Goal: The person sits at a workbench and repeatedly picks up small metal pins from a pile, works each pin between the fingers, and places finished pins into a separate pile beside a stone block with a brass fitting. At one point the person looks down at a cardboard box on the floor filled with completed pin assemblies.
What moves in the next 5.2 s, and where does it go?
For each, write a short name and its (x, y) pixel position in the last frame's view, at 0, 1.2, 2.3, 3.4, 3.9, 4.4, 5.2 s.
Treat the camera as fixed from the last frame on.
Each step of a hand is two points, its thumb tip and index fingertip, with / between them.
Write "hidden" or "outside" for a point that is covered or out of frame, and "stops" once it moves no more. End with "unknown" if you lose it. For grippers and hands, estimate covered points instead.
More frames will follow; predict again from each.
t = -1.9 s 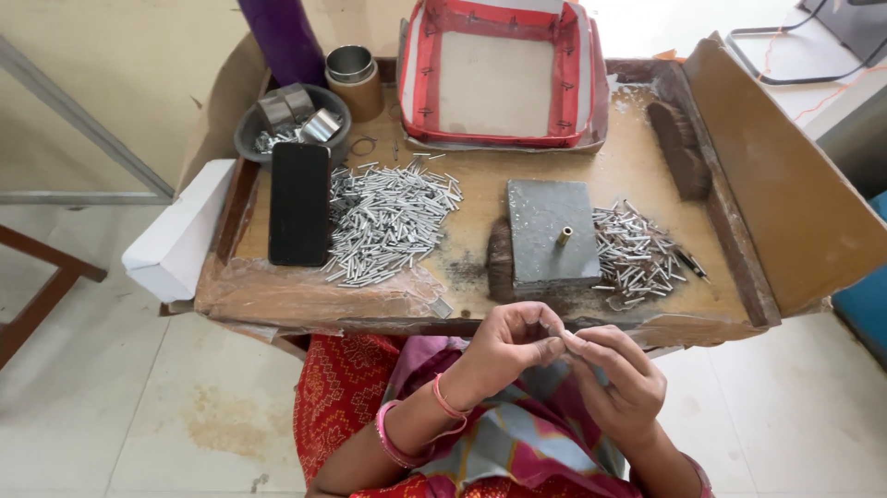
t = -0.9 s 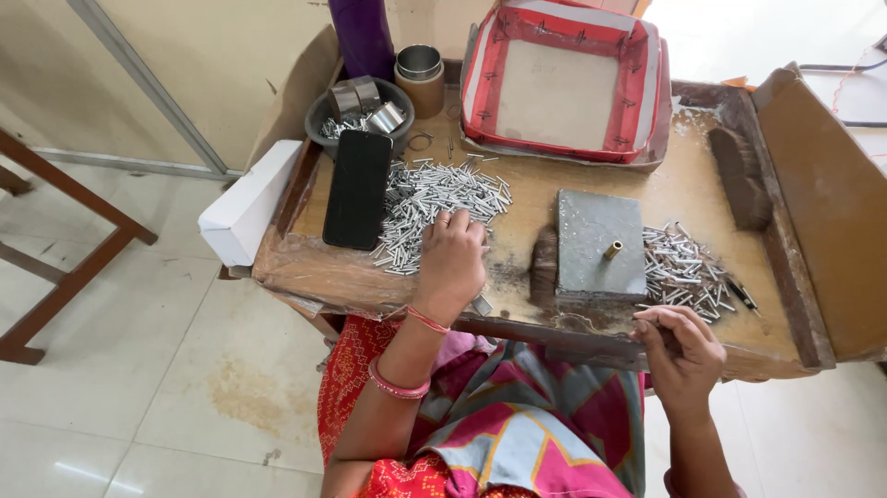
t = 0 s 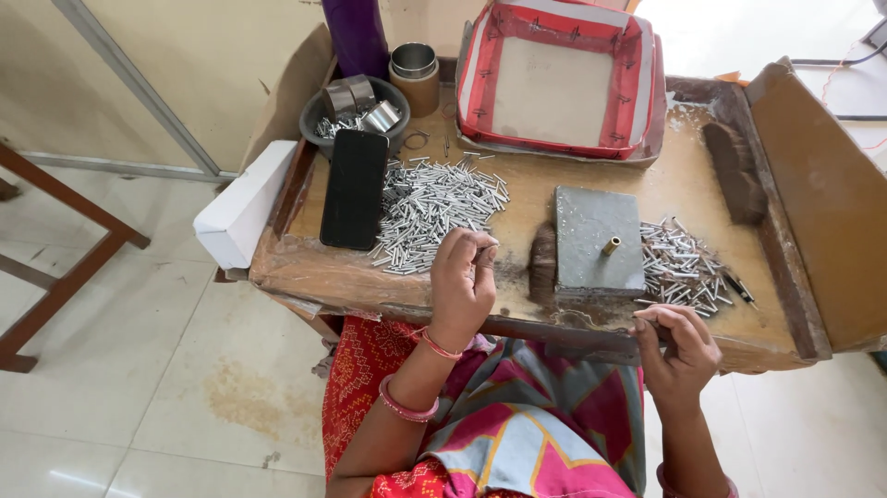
thin needle tool: (639, 321) (634, 327) hidden (616, 348) (622, 356) (621, 355) (635, 350)
small silver pin: (491, 248) (504, 256) (607, 342) (609, 345) (616, 352) stops
left hand: (491, 247)/(489, 245) (504, 255)/(503, 250) (603, 350)/(618, 337) (608, 352)/(593, 343) stops
right hand: (641, 316)/(650, 315) (639, 319)/(645, 315) (622, 349)/(610, 346) (626, 355)/(625, 347) (636, 362)/(636, 354) (630, 361)/(632, 354) (627, 364)/(643, 323)

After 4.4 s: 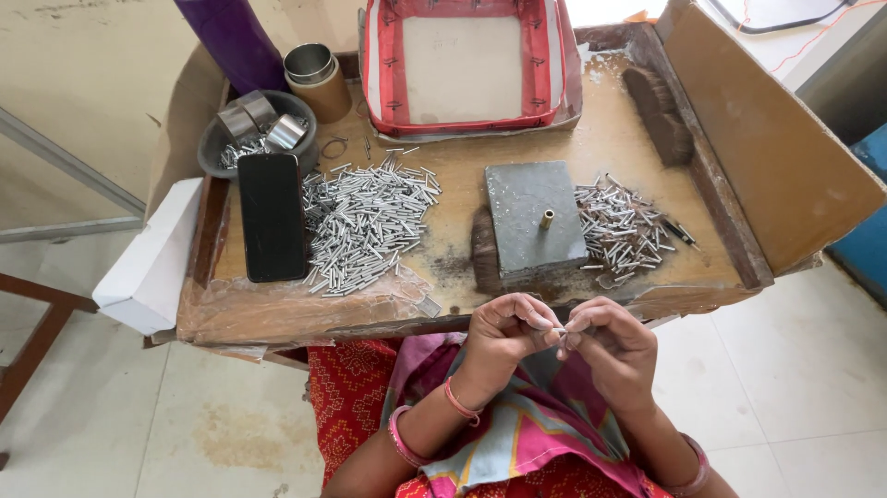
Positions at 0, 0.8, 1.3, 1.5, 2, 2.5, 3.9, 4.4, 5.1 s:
right hand: (576, 335)/(575, 328) (570, 341)/(576, 298) (578, 340)/(581, 319) (579, 344)/(591, 314) (574, 345)/(578, 322) (583, 351)/(593, 346) (568, 344)/(574, 332) (570, 343)/(577, 334) (572, 352)/(575, 342)

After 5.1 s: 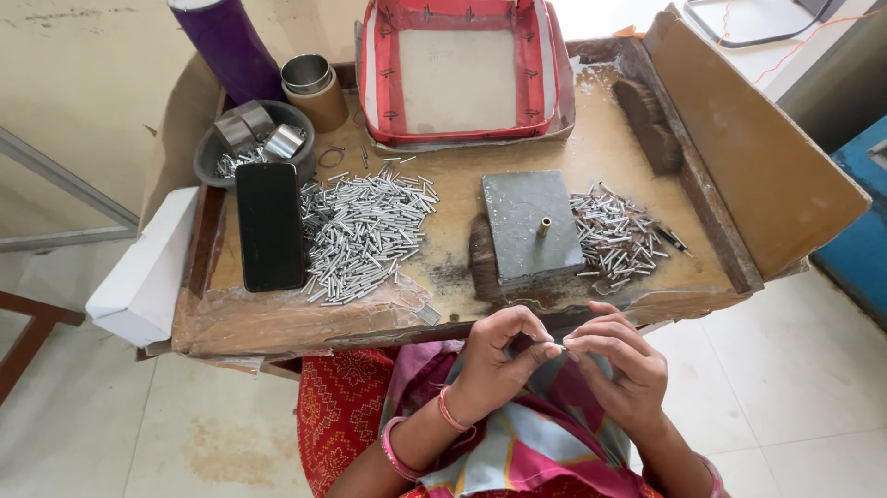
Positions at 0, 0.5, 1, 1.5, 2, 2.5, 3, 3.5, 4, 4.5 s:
right hand: (570, 352)/(573, 343) (567, 350)/(570, 346) (568, 350)/(569, 342) (558, 356)/(559, 349) (545, 370)/(541, 353) (531, 387)/(527, 374) (523, 392)/(521, 378) (571, 359)/(581, 337) (577, 356)/(580, 350) (560, 334)/(573, 329)

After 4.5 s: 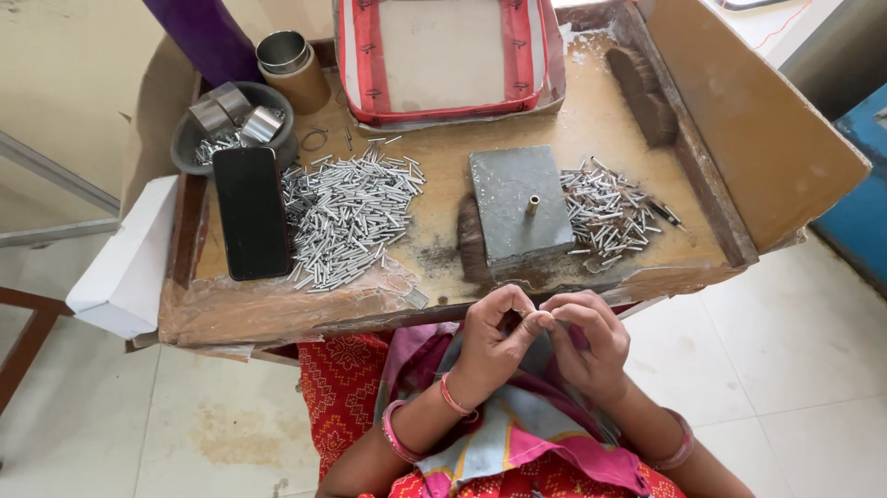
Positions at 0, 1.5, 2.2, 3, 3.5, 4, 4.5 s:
small silver pin: (546, 314) (455, 213) (459, 244) (472, 243) (497, 264) (523, 286) (537, 290)
left hand: (546, 316)/(531, 323) (421, 254)/(457, 217) (454, 259)/(460, 238) (472, 253)/(471, 247) (462, 256)/(445, 201) (510, 311)/(527, 280) (533, 291)/(531, 294)
right hand: (550, 313)/(563, 307) (487, 258)/(480, 247) (476, 252)/(473, 238) (507, 291)/(504, 283) (504, 316)/(499, 304) (535, 294)/(529, 288) (541, 303)/(550, 284)

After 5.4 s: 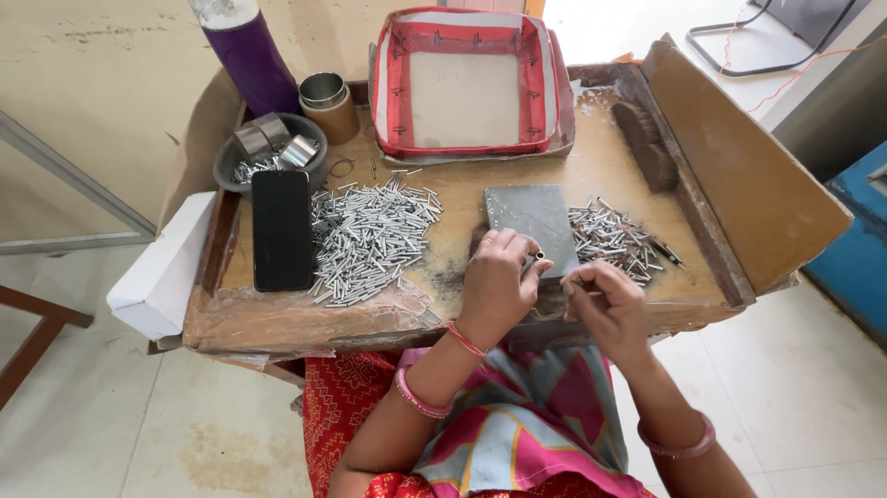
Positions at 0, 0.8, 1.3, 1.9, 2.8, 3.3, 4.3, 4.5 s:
thin needle tool: (563, 281) hidden hidden (554, 252) (557, 309) (557, 321) hidden hidden
left hand: (545, 262)/(533, 251) (535, 270)/(530, 257) (538, 266)/(528, 261) (542, 269)/(531, 239) (547, 310)/(539, 311) (480, 283)/(474, 280) (555, 315)/(558, 307) (554, 321)/(560, 309)
right hand: (571, 286)/(569, 285) (543, 270)/(537, 240) (551, 275)/(539, 241) (556, 246)/(559, 244) (562, 329)/(563, 302) (564, 321)/(564, 311) (577, 311)/(568, 306) (580, 315)/(568, 312)

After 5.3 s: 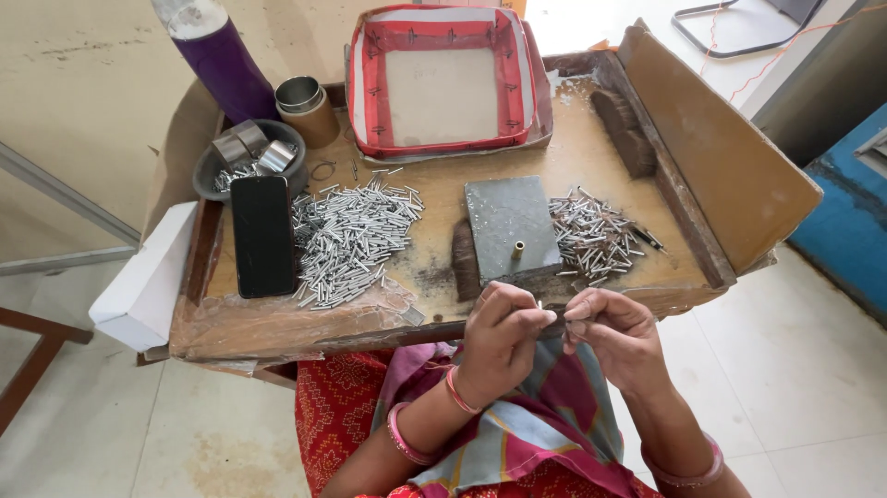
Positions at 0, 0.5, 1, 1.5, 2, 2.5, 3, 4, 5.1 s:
small silver pin: (541, 306) (564, 320) (557, 320) (559, 319) (559, 322) (563, 320) (564, 315) (568, 319) (570, 323)
left hand: (540, 320)/(548, 316) (559, 326)/(550, 320) (555, 324)/(543, 319) (558, 325)/(549, 321) (560, 326)/(551, 320) (561, 323)/(552, 318) (565, 322)/(557, 317) (572, 319)/(562, 315) (574, 325)/(563, 322)

